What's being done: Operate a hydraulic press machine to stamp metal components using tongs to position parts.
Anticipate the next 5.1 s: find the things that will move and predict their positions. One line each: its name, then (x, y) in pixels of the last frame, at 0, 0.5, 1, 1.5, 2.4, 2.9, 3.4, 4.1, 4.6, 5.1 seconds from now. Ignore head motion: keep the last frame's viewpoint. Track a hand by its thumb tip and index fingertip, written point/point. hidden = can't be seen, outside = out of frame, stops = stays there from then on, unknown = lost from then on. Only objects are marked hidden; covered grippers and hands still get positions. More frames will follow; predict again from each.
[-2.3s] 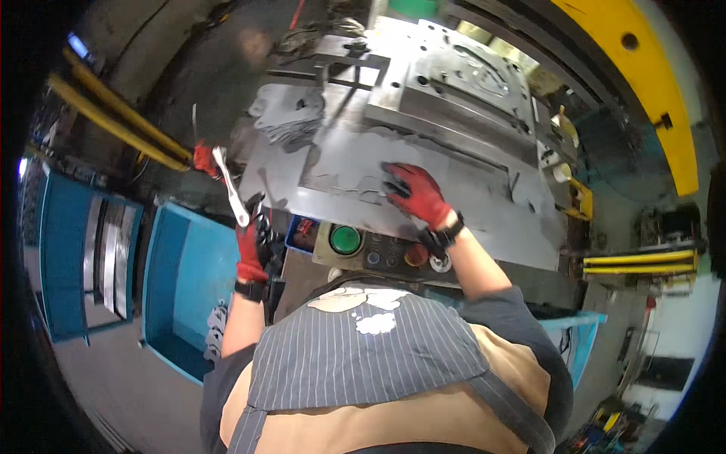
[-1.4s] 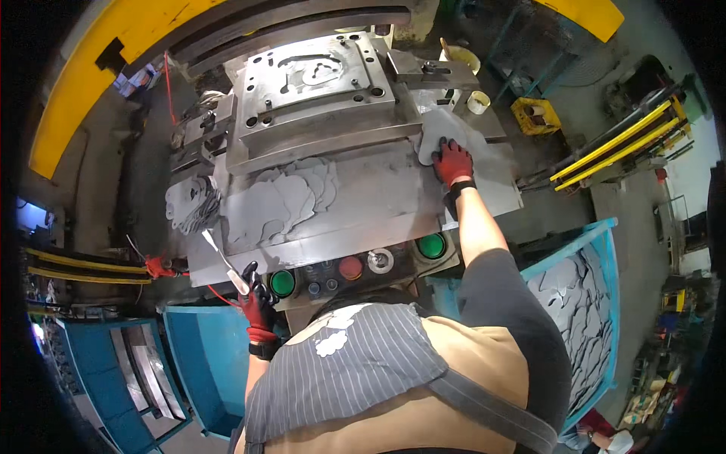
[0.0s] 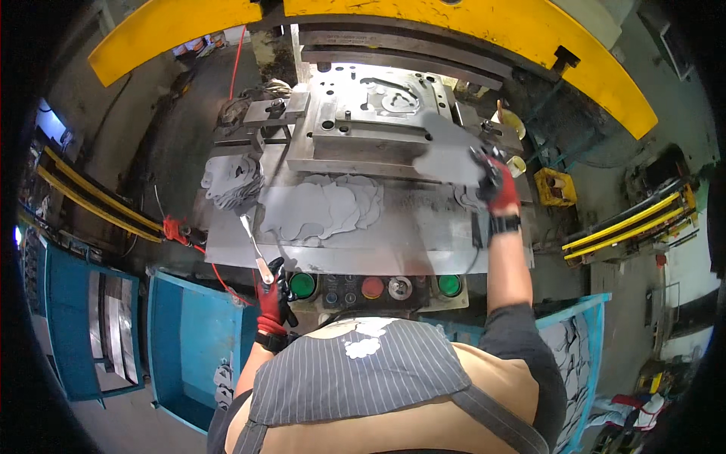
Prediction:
metal tongs: (256, 250) (231, 287) (220, 278) hidden hidden hidden (209, 293) (370, 108) (374, 104) (237, 183)
flat gray metal plate: (449, 150) (397, 94) (378, 96) (389, 97) (389, 97) (389, 97) (389, 97) (389, 97) (396, 99) (244, 156)
flat gray metal plate: (471, 197) (471, 197) (471, 197) (471, 197) (471, 197) (471, 197) (466, 189) (463, 215) (460, 235) (463, 235)
left hand: (277, 276)/(277, 269) (258, 305)/(255, 297) (245, 293)/(248, 286) (273, 289)/(279, 291) (285, 285)/(284, 288) (242, 304)/(249, 304) (240, 321)/(238, 318) (365, 132)/(370, 124) (376, 117)/(380, 117) (250, 209)/(251, 199)
right hand: (487, 164)/(478, 158) (414, 83)/(415, 86) (376, 87)/(385, 74) (482, 285)/(482, 279) (444, 289)/(451, 280) (491, 215)/(496, 209) (466, 188)/(484, 173) (457, 232)/(487, 219) (474, 238)/(477, 229) (482, 242)/(483, 230)

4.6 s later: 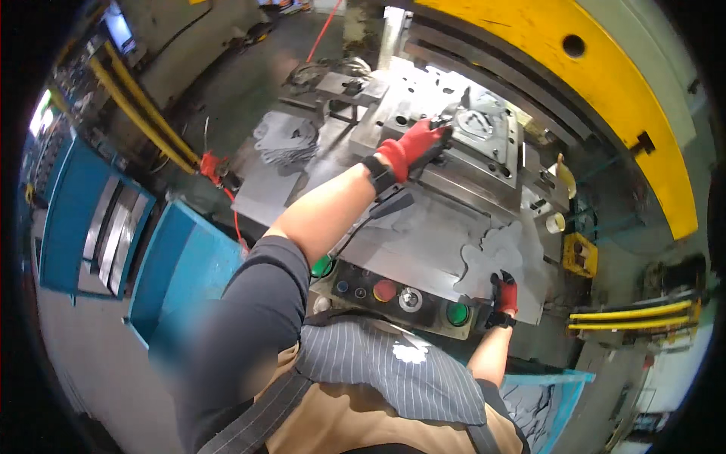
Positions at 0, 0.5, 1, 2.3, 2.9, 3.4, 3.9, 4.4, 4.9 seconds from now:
metal tongs: (449, 116) (291, 145) (262, 158) (249, 251) hidden hidden hidden (200, 219) (447, 120)
flat gray metal plate: (468, 118) (305, 121) (284, 136) stops
flat gray metal plate: (482, 268) (485, 269) (491, 265) (464, 115) stops
left hand: (447, 129)/(450, 130) (295, 174)/(299, 165) (262, 173)/(266, 180) (259, 267)/(265, 262) (305, 264)/(303, 264) (298, 260)/(299, 262) (255, 258)/(259, 255) (229, 250)/(232, 244) (434, 137)/(439, 142)
right hand: (494, 276)/(500, 268) (501, 282)/(505, 270) (505, 282)/(512, 268) (506, 237)/(519, 223) (454, 319)/(461, 311) (451, 313)/(462, 310) (481, 296)/(518, 295) (480, 283)/(521, 260) (501, 292)/(505, 283)

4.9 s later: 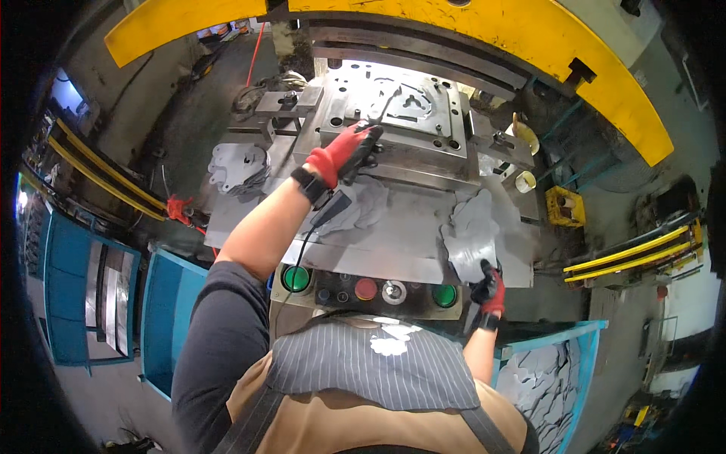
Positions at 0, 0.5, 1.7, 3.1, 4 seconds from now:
metal tongs: (382, 109) (366, 100) (224, 218) hidden hidden
flat gray metal plate: (403, 102) (380, 79) (236, 162) stops
flat gray metal plate: (471, 251) (487, 258) (412, 103) (399, 97) (399, 97)
left hand: (373, 129)/(379, 133) (363, 129)/(369, 123) (238, 257)/(239, 242) (283, 281)/(286, 272) (255, 276)/(258, 281)
right hand: (484, 266)/(486, 255) (501, 281)/(495, 271) (433, 94)/(433, 94) (445, 300)/(456, 297) (465, 299)/(477, 297)

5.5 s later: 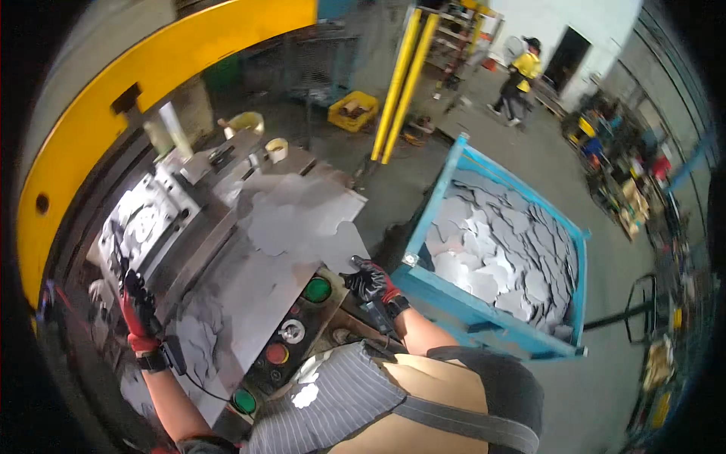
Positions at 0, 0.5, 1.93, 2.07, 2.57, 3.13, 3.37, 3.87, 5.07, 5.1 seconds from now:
metal tongs: (120, 255) (148, 400) outside outside (196, 440) (194, 438) (194, 440) (193, 439) outside outside
flat gray metal plate: (136, 225) (134, 384) (139, 392) stops
flat gray metal plate: (341, 249) (287, 262) (143, 228) (140, 231) (141, 225) (135, 245) (132, 240) (134, 235) (140, 228) (140, 228)
left hand: (127, 276)/(135, 267) (171, 409)/(171, 402) outside outside (226, 445)/(217, 438) (224, 443)/(219, 437) (224, 443)/(216, 436) (223, 445)/(215, 437) (246, 453)/(242, 451) (250, 453)/(246, 450)
right hand: (359, 258)/(348, 255) (301, 265)/(291, 266) (143, 203)/(148, 193) (134, 209)/(139, 192) (141, 248)/(135, 232) (131, 259)/(124, 254) (116, 244)/(118, 235) (116, 228)/(126, 219) (308, 225)/(302, 217) (329, 225)/(322, 219)

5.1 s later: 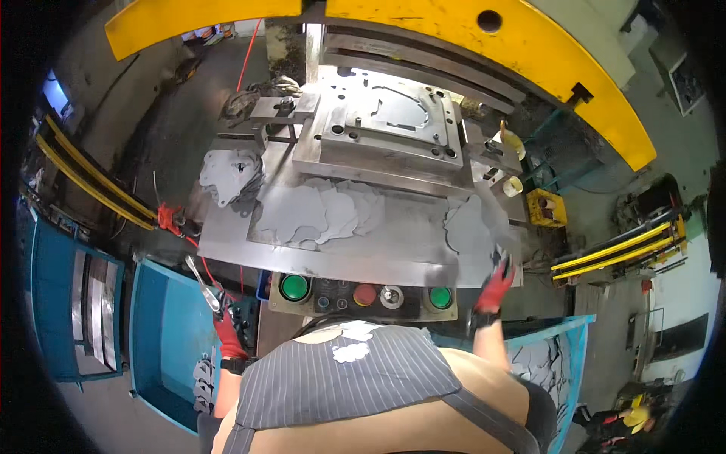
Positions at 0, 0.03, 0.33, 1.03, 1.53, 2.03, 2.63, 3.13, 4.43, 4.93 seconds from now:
metal tongs: (203, 285) (208, 286) (212, 287) (220, 288) (225, 289) (188, 275) (394, 126) (354, 123) (215, 258) (209, 284)
flat gray metal plate: (400, 109) (400, 109) (400, 109) (400, 109) (400, 109) (400, 109) (400, 109) (360, 96) (230, 171) (230, 171)
flat gray metal plate: (468, 227) (468, 227) (468, 227) (468, 227) (468, 227) (468, 221) (498, 257) (489, 259) (405, 109) (400, 111)
left hand: (230, 301)/(229, 295) (231, 303)/(230, 298) (272, 282)/(278, 283) (274, 287)/(276, 286) (236, 297)/(243, 293) (216, 301)/(211, 290) (392, 142)/(400, 147) (358, 157)/(368, 153) (232, 290)/(232, 283) (229, 298)/(227, 290)
right hand: (498, 260)/(499, 251) (501, 274)/(502, 265) (447, 305)/(442, 299) (435, 302)/(439, 296) (472, 276)/(486, 266) (452, 245)/(468, 220) (508, 286)/(514, 277) (516, 290)/(500, 287) (422, 107)/(432, 103) (502, 226)/(513, 216)

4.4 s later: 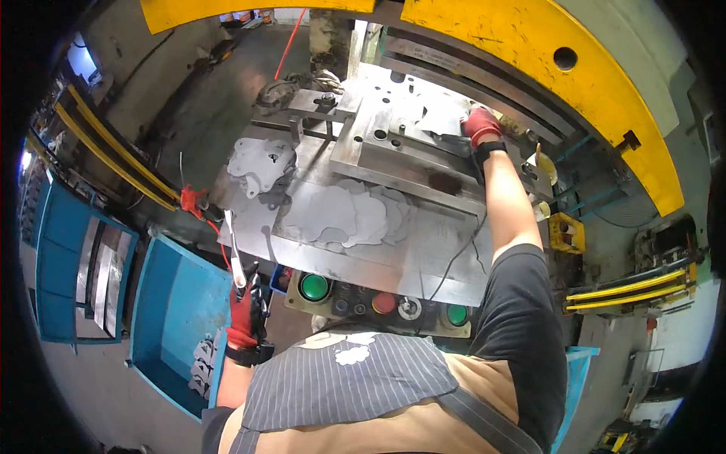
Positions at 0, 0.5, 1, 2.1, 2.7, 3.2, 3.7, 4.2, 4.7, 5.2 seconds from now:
metal tongs: (235, 250) (224, 274) hidden hidden (226, 250) (420, 143) (437, 130) (276, 174) (243, 199) (246, 246)
flat gray metal plate: (445, 119) (440, 120) (440, 120) (440, 120) (440, 120) (440, 120) (428, 100) (265, 151) (262, 165) (262, 165)
flat gray metal plate: hidden (493, 245) (493, 245) (493, 245) (467, 270) (488, 273) (500, 292) (487, 276) (481, 186) (442, 116)
left hand: (249, 284)/(250, 277) (244, 290)/(242, 281) (295, 288)/(294, 284) (252, 287)/(261, 289) (259, 279)/(254, 271) (409, 175)/(414, 178) (436, 140)/(437, 150) (288, 200)/(295, 191) (252, 230)/(269, 225) (269, 279)/(268, 265)
right hand: (461, 119)/(471, 116) (527, 250)/(538, 241) (454, 312)/(458, 307) (491, 289)/(491, 287) (418, 301)/(445, 270) (494, 288)/(498, 272) (510, 321)/(504, 314) (506, 301)/(500, 294) (515, 214)/(502, 200) (458, 110)/(464, 117)

